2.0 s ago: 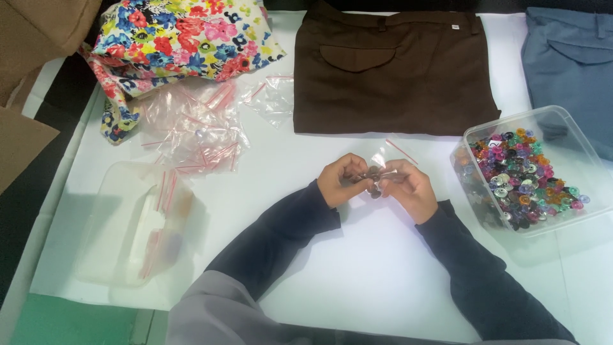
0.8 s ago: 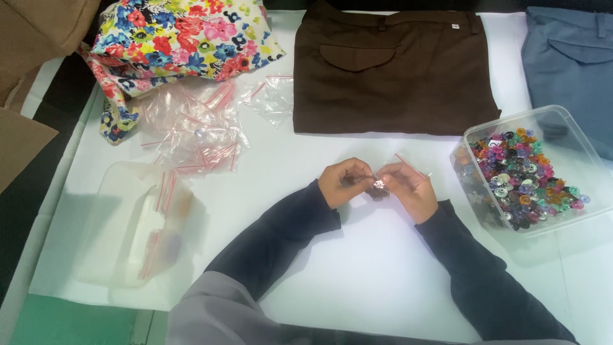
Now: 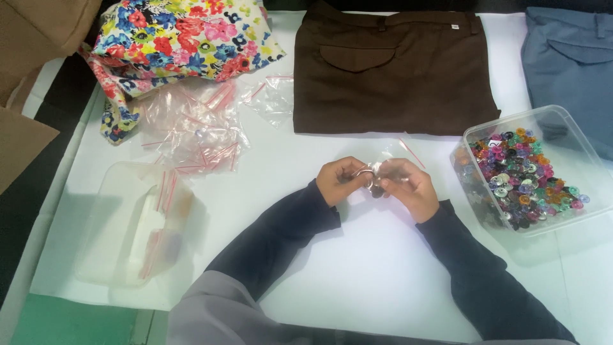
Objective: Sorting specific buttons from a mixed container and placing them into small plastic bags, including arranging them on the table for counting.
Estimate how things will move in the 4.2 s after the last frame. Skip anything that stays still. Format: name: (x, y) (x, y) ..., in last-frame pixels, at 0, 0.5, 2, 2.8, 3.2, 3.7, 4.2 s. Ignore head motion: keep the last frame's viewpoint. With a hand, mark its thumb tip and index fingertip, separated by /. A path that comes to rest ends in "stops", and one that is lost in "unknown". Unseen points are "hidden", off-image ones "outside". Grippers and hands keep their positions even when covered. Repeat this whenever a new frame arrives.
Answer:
small zip bag of brown buttons: (387, 171) (389, 166) (371, 190) (371, 193) (371, 197) (371, 198) (372, 203)
left hand: (372, 176)/(372, 173) (372, 182)/(374, 166) (367, 171)/(365, 167) (361, 167)/(361, 170) (369, 174)/(366, 174) (370, 176)/(371, 174) (373, 179)/(374, 175)
right hand: (379, 181)/(378, 168) (384, 178)/(381, 168) (394, 165)/(388, 166) (386, 171)/(387, 170) (384, 171)/(386, 173) (383, 177)/(381, 175) (378, 180)/(377, 179)

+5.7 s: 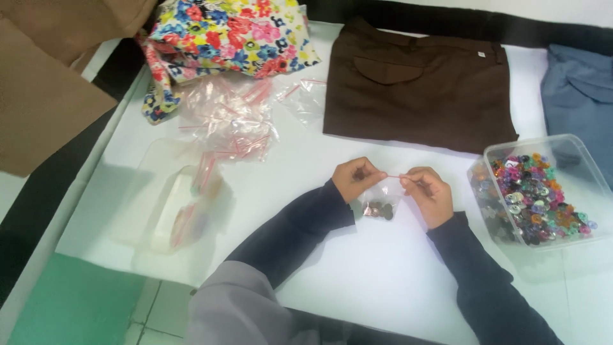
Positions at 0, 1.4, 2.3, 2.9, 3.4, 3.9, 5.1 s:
small zip bag of brown buttons: (382, 197) (135, 225) (165, 232) (177, 222) stops
left hand: (385, 175)/(379, 177) (128, 227)/(121, 227) (173, 231)/(163, 225) (172, 197)/(180, 212) (181, 199)/(185, 208) (187, 208)/(192, 204) (251, 233)/(236, 208)
right hand: (403, 180)/(404, 182) (146, 201)/(137, 200) (176, 235)/(181, 223) (200, 226)/(190, 225) (212, 217)/(189, 210) (212, 217)/(189, 209) (256, 215)/(249, 199)

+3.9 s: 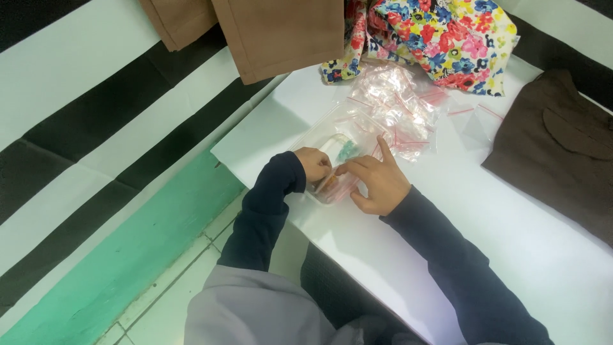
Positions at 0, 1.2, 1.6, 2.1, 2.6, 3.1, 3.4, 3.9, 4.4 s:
left hand: (330, 171)/(327, 168) (381, 221)/(377, 194) (393, 220)/(391, 193) (486, 251)/(488, 222) (584, 301)/(598, 273) outside outside outside outside
right hand: (356, 190)/(339, 174) (380, 206)/(377, 189) (392, 209)/(394, 190) (484, 240)/(491, 221) (572, 296)/(582, 276) outside outside outside outside

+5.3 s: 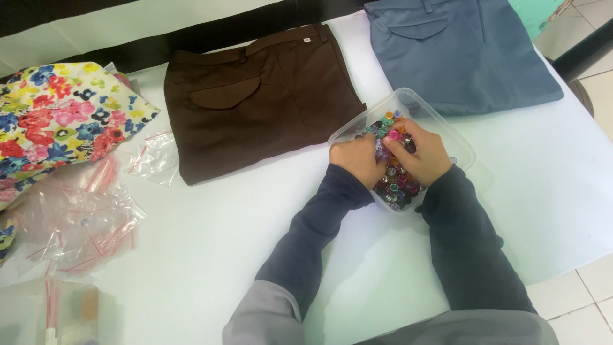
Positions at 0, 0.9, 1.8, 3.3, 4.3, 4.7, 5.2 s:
left hand: (382, 162)/(369, 153) (371, 149)/(376, 131) (393, 169)/(380, 154) (391, 169)/(376, 142) (378, 158)/(371, 148) (385, 157)/(371, 147) (405, 173)/(379, 135)
right hand: (389, 139)/(389, 129) (402, 132)/(395, 120) (403, 145)/(395, 136) (401, 144)/(397, 142) (385, 150)/(387, 130) (381, 151)/(378, 143) (393, 142)/(381, 133)

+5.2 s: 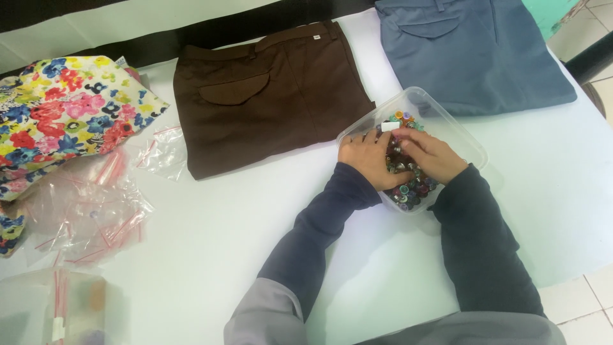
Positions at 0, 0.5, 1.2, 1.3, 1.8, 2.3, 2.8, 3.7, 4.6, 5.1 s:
left hand: (414, 173)/(388, 135) (397, 166)/(383, 150) (394, 144)/(386, 139) (392, 143)/(387, 130) (416, 167)/(387, 139) (403, 169)/(384, 147) (394, 156)/(385, 149) (388, 153)/(390, 127) (390, 151)/(387, 150) (389, 148)/(389, 134)
right hand: (402, 141)/(390, 133) (400, 146)/(395, 133) (420, 131)/(411, 132) (422, 131)/(414, 131) (401, 133)/(396, 131) (414, 150)/(393, 136) (413, 141)/(401, 130) (427, 145)/(411, 124) (426, 138)/(434, 143) (413, 148)/(404, 143)

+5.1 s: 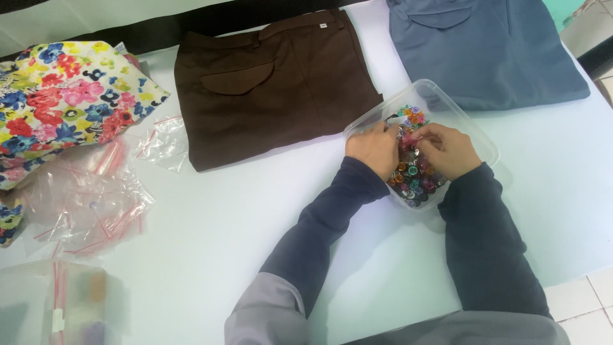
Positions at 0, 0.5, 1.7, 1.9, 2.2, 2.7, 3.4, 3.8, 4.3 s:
small dark button: hidden hidden (421, 121) (417, 127) (414, 129) (409, 133) (361, 178) (326, 201) (316, 191)
left hand: (394, 143)/(394, 129) (390, 144)/(396, 128) (402, 133)/(412, 121) (408, 134)/(412, 123) (410, 133)/(405, 130) (407, 135)/(404, 132) (361, 176)/(359, 179) (328, 201)/(325, 202) (315, 193)/(315, 188)
right hand: (419, 144)/(410, 138) (414, 144)/(406, 129) (427, 128)/(428, 116) (422, 129)/(424, 119) (414, 133)/(413, 126) (412, 133)/(412, 129) (366, 175)/(361, 180) (329, 199)/(326, 199) (317, 198)/(313, 192)

